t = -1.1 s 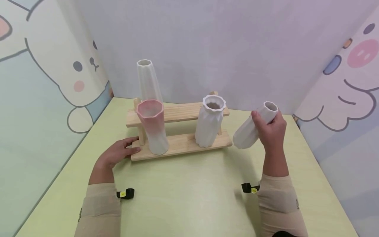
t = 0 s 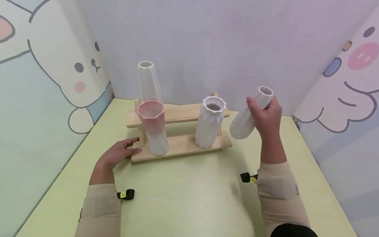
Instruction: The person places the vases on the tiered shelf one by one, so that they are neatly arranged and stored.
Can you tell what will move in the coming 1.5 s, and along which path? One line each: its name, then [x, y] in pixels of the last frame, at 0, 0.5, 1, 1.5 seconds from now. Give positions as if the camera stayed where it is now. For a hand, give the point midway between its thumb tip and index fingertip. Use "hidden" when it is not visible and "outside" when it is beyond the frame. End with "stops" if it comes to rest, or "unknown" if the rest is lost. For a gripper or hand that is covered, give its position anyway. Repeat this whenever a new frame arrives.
white tapered ribbed vase: [250, 114] [248, 107] [247, 102] [245, 99]
right hand: [256, 95] [254, 87] [252, 82] [249, 78]

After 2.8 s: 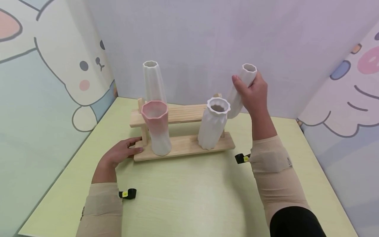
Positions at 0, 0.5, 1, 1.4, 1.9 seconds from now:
white tapered ribbed vase: [239, 92] [234, 91] [229, 88] [225, 88] [220, 88]
right hand: [240, 73] [234, 73] [228, 72] [223, 73] [217, 73]

